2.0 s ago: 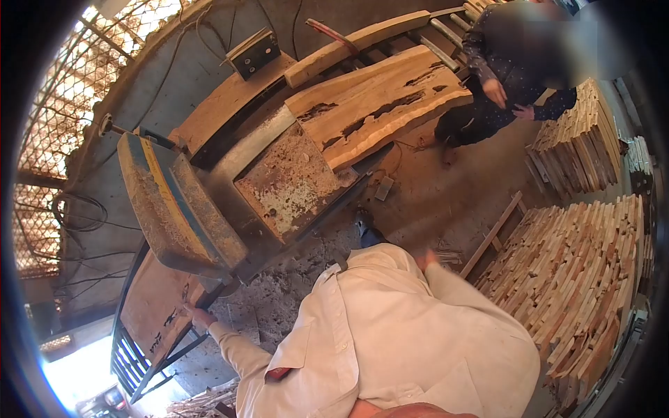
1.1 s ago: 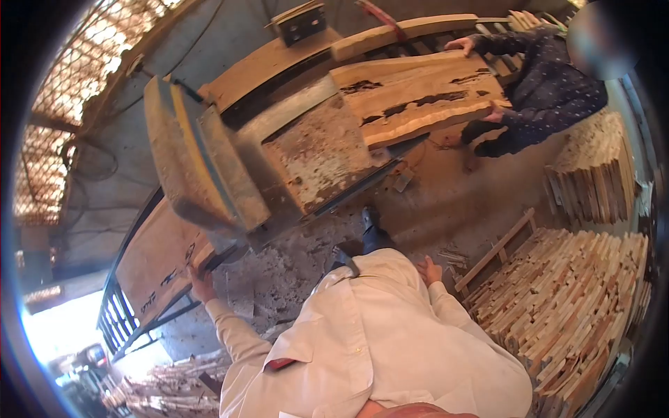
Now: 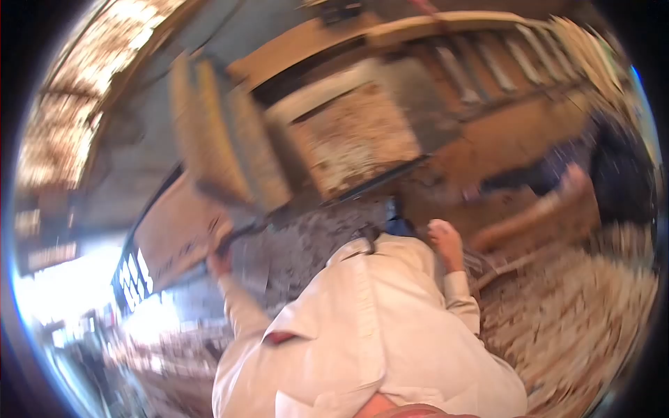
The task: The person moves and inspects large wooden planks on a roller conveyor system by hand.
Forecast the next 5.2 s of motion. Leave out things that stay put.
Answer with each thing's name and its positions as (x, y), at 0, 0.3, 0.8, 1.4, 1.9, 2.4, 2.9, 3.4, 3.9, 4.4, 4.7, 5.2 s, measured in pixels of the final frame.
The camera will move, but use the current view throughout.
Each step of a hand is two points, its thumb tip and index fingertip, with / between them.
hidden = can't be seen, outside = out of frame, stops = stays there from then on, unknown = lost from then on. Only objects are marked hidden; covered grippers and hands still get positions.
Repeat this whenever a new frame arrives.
wide wooden plank with black streaks: (180, 228) (186, 222) (202, 217) (195, 217) (188, 225) (190, 225) (192, 218) (180, 212) (188, 220) (186, 220) (181, 219) (189, 217)
left hand: (226, 248)/(209, 239) (227, 247)/(212, 245) (252, 237)/(258, 234) (232, 242)/(239, 237) (243, 234)/(250, 231) (230, 260)/(237, 259) (213, 248)/(206, 263) (212, 239)/(211, 266) (212, 242)/(210, 266) (212, 241)/(210, 266) (210, 239)/(209, 263) (214, 244)/(208, 271)
right hand: (435, 224)/(431, 224) (405, 203)/(404, 202) (363, 181)/(371, 172) (372, 158)/(374, 165) (400, 126)/(399, 134) (414, 106)/(423, 100) (392, 129)/(399, 111) (365, 100)/(369, 91) (339, 74)/(335, 67) (364, 71)/(361, 55) (388, 62)/(399, 55) (388, 163)/(394, 148)

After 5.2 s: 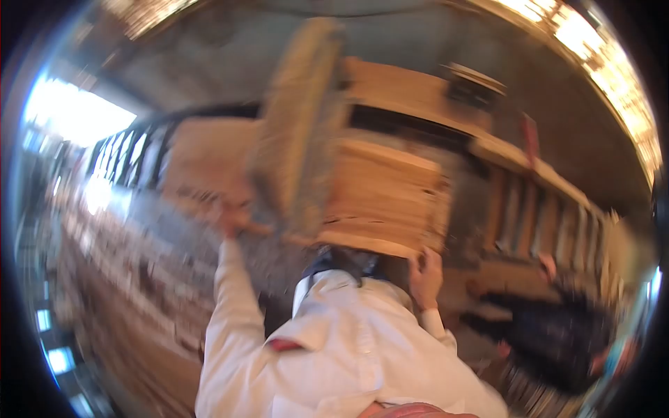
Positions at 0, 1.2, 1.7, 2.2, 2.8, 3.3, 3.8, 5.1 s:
wide wooden plank with black streaks: (217, 167) (220, 168) (225, 159) (227, 161) (232, 153) (214, 156) (218, 154) (238, 154)
left hand: (217, 200)/(194, 216) (209, 208)/(219, 217) (217, 200)/(224, 204) (224, 205)/(232, 218) (229, 202)/(231, 204) (233, 203)/(230, 201) (231, 200)/(237, 204) (289, 294)/(294, 301)
right hand: (412, 258)/(425, 250) (454, 231)/(446, 237) (467, 229)/(460, 235) (454, 231)/(470, 226) (453, 232)/(464, 223) (453, 230)/(473, 222) (448, 224)/(473, 214) (449, 224)/(475, 214)

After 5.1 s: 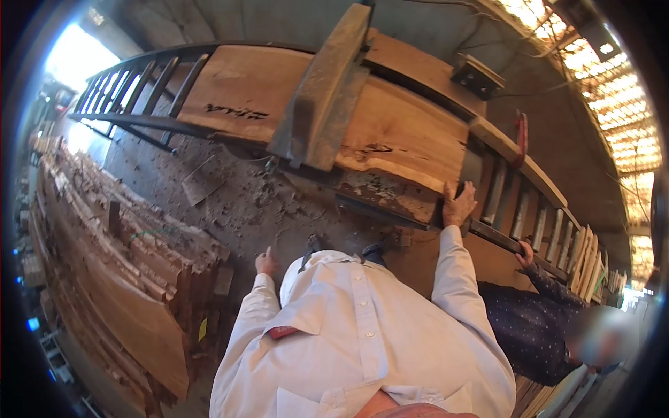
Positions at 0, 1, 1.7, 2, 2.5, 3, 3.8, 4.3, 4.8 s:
thin wooden offcut strip: hidden hidden hidden hidden (245, 158) (231, 178) hidden hidden hidden
left hand: (269, 246)/(273, 254) (269, 244)/(271, 252) (219, 132)/(207, 137) (221, 131)/(203, 135) (218, 158)/(206, 161) (200, 192)/(175, 194) (215, 265)/(208, 257) (231, 314)/(232, 315) (272, 256)/(268, 255)
right hand: (446, 183)/(469, 181) (450, 182)/(464, 182) (446, 184)/(467, 183) (445, 183)/(468, 183) (445, 183)/(466, 183) (444, 184)/(465, 183) (440, 184)/(456, 186) (442, 183)/(461, 184) (450, 182)/(463, 182)

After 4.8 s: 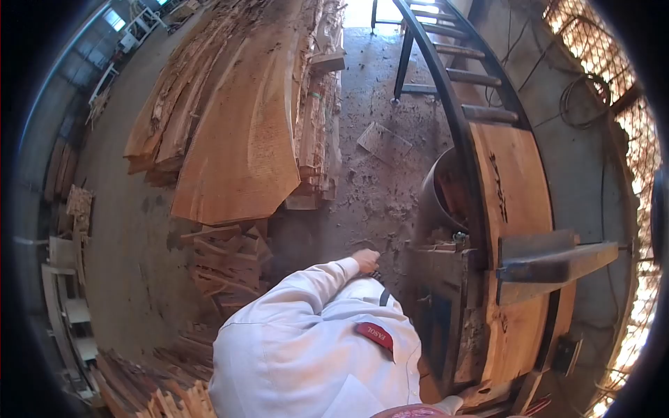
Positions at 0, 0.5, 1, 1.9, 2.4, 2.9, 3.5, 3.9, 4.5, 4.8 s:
wide wooden plank with black streaks: (512, 183) (512, 183) (512, 183) (512, 183) (512, 183) (512, 183) (514, 182) (508, 200) (494, 250) (505, 323)
short knotty wooden plank section: (516, 336) (515, 338) (512, 333) outside outside outside outside hidden hidden hidden
left hand: (375, 267)/(373, 261) (332, 267)/(325, 264) (340, 280)/(337, 275) (353, 298)/(351, 293) (378, 278)/(376, 278) (466, 183)/(459, 170) (498, 137)/(490, 126) (473, 165)/(467, 154) (445, 203)/(446, 198) (465, 246)/(466, 241)
right hand: (490, 382)/(490, 389) (489, 361)/(486, 351) (485, 353)/(489, 350) outside outside (464, 385)/(465, 380) (475, 346)/(475, 344) (493, 332)/(497, 333) (498, 335)/(495, 335) (473, 383)/(470, 380)

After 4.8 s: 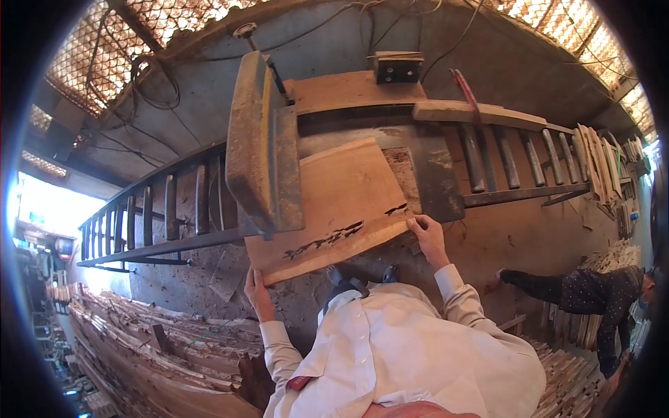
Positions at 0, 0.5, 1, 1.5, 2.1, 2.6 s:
wide wooden plank with black streaks: (329, 207) (363, 184) (376, 179) (383, 168) (368, 170) (360, 176)
left hand: (256, 269)/(255, 262) (332, 254)/(340, 254) (349, 224)/(354, 222) (350, 208)/(355, 207) (351, 206)/(356, 205) (353, 214)/(360, 220)
right hand: (410, 220)/(410, 220) (440, 213)/(447, 204) (430, 205)/(435, 191) (432, 200)/(437, 187) (425, 197)/(433, 183) (413, 207)/(432, 181)

